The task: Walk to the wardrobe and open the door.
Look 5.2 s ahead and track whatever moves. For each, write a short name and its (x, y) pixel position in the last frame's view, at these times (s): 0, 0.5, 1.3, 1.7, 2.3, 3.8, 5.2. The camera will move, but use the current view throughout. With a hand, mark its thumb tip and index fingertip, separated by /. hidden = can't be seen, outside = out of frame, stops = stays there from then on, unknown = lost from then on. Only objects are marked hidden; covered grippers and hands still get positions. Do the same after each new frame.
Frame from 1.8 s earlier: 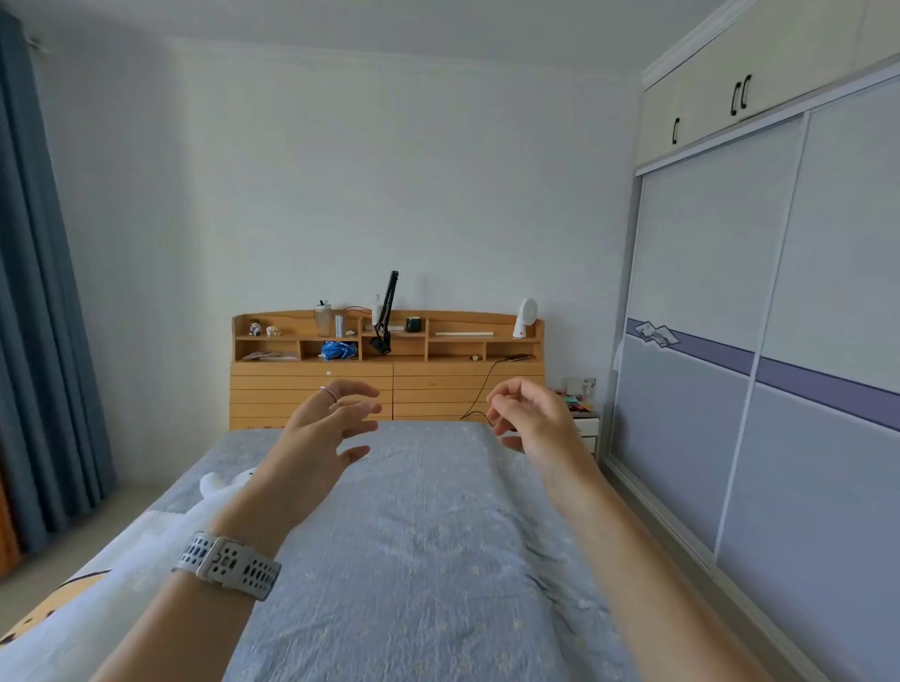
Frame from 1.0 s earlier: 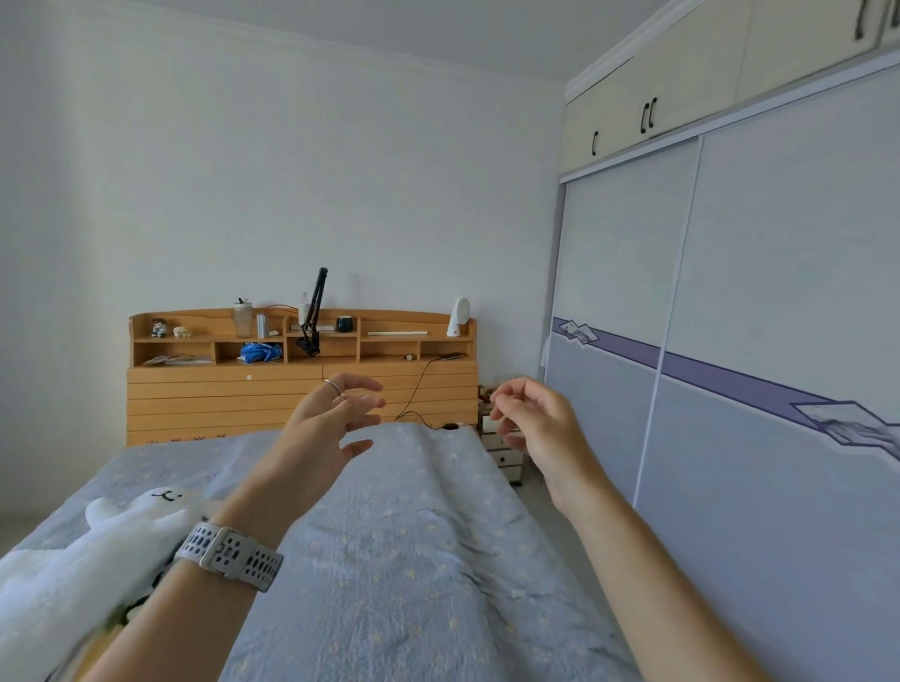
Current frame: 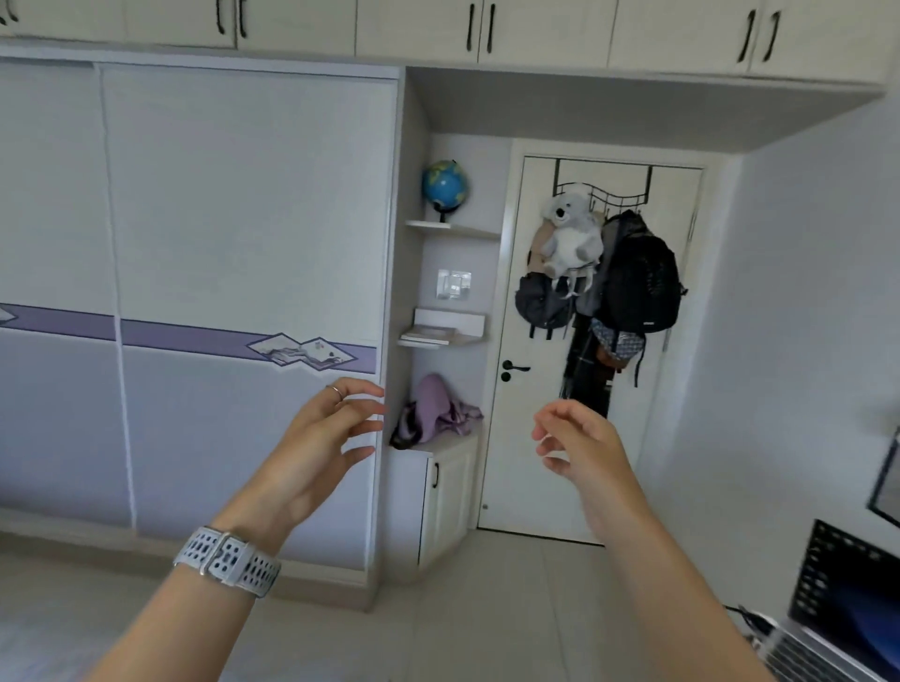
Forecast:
sliding wardrobe door with purple stripe: (253, 316) (253, 316) (253, 316) (253, 316) (253, 316) (253, 316) (310, 277)
left hand: (374, 407)/(382, 396) (493, 395)/(497, 385) (482, 351)/(486, 346) (473, 334)/(478, 328) (367, 323)/(366, 319) (312, 284)/(315, 274) (335, 317)/(350, 282)
right hand: (537, 415)/(535, 425) (618, 405)/(617, 409) (564, 361)/(560, 360) (538, 338)/(535, 340) (398, 318)/(401, 316) (320, 286)/(319, 279) (335, 311)/(353, 278)

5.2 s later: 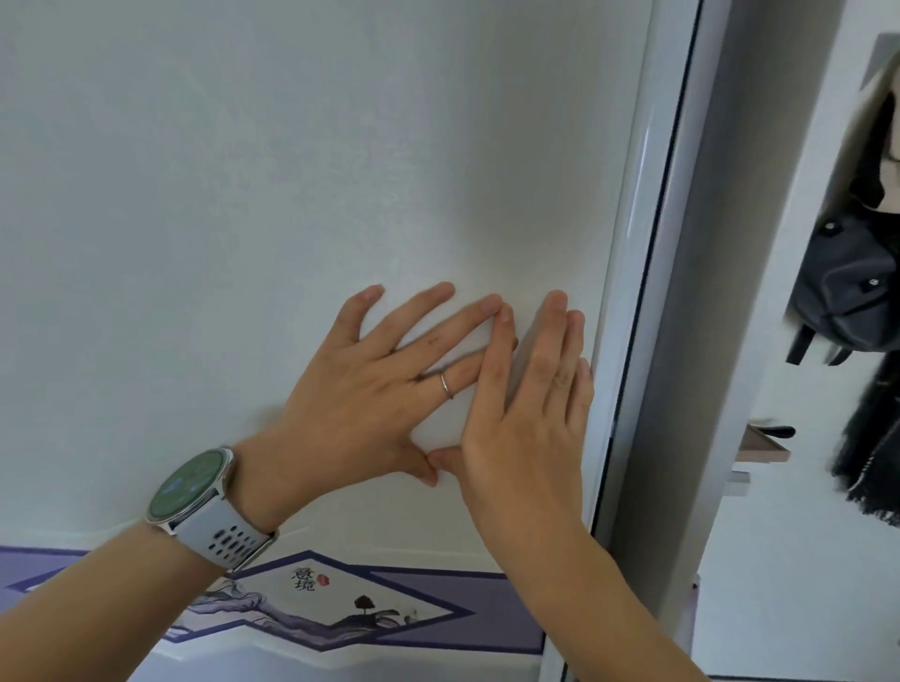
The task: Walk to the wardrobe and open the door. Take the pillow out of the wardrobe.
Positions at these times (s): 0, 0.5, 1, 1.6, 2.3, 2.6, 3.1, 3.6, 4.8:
sliding wardrobe door with purple stripe: (302, 352) (164, 347) outside outside outside outside outside outside outside
left hand: (429, 482)/(493, 324) (326, 476)/(375, 322) (166, 470)/(199, 319) (21, 461)/(13, 315) outside outside outside outside (245, 588)/(239, 479)
right hand: (423, 451)/(515, 309) (309, 446)/(384, 304) (167, 433)/(207, 303) (3, 418)/(22, 296) outside outside outside outside (372, 640)/(428, 501)

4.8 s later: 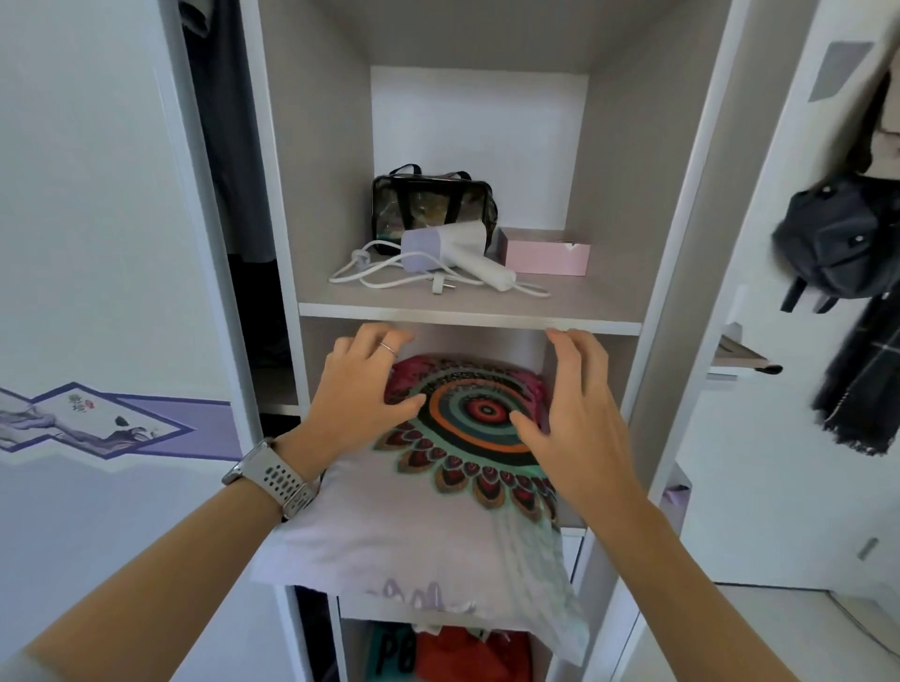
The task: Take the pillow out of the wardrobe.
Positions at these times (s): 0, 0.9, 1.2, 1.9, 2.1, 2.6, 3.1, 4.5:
pink pillow with colorful mandala pattern: (450, 475) (450, 475) (450, 475) (447, 491) (448, 493) (449, 495) (449, 495) (466, 454)
left hand: (423, 397)/(405, 341) (419, 485)/(410, 423) (409, 473)/(389, 430) (401, 495)/(368, 460) (400, 474)/(364, 451) (402, 471)/(369, 458) (403, 477)/(376, 462) (366, 437)/(340, 418)
right hand: (511, 411)/(545, 334) (468, 486)/(498, 429) (463, 504)/(500, 456) (473, 527)/(529, 505) (477, 512)/(534, 501) (484, 501)/(545, 510) (488, 500)/(525, 506) (543, 438)/(569, 407)

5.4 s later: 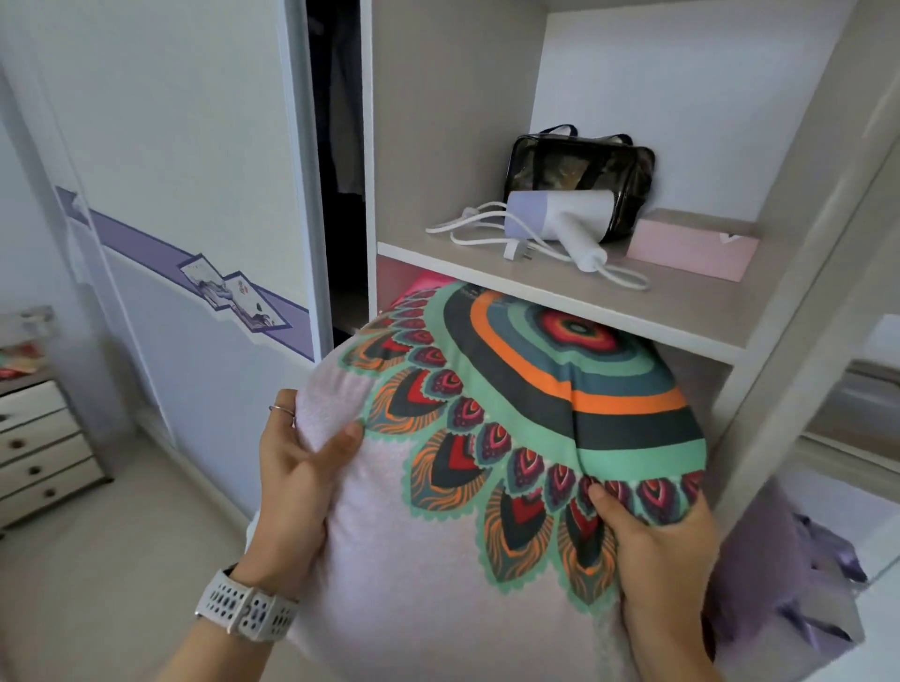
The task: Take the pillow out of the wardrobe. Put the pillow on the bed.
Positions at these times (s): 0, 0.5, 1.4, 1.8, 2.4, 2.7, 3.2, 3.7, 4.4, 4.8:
pink pillow with colorful mandala pattern: (492, 457) (483, 558) outside outside outside outside outside outside outside outside
left hand: (362, 428)/(334, 416) (273, 594)/(217, 559) outside unknown
right hand: (582, 490)/(639, 453) (585, 577)/(648, 531) (115, 428)/(197, 345) outside outside outside outside outside outside outside

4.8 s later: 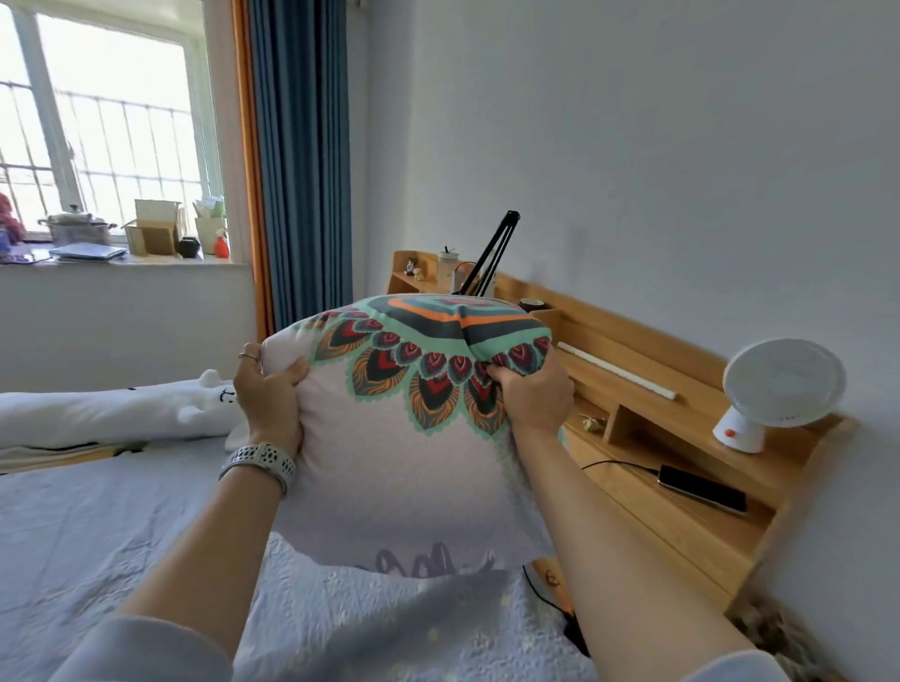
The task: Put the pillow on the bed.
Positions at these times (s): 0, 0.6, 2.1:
pink pillow with colorful mandala pattern: (418, 391) (407, 363) (434, 466)
left hand: (305, 357)/(279, 361) (319, 353)/(308, 352) (406, 476)/(391, 462)
right hand: (490, 363)/(517, 349) (454, 340)/(470, 329) (461, 471)/(471, 445)

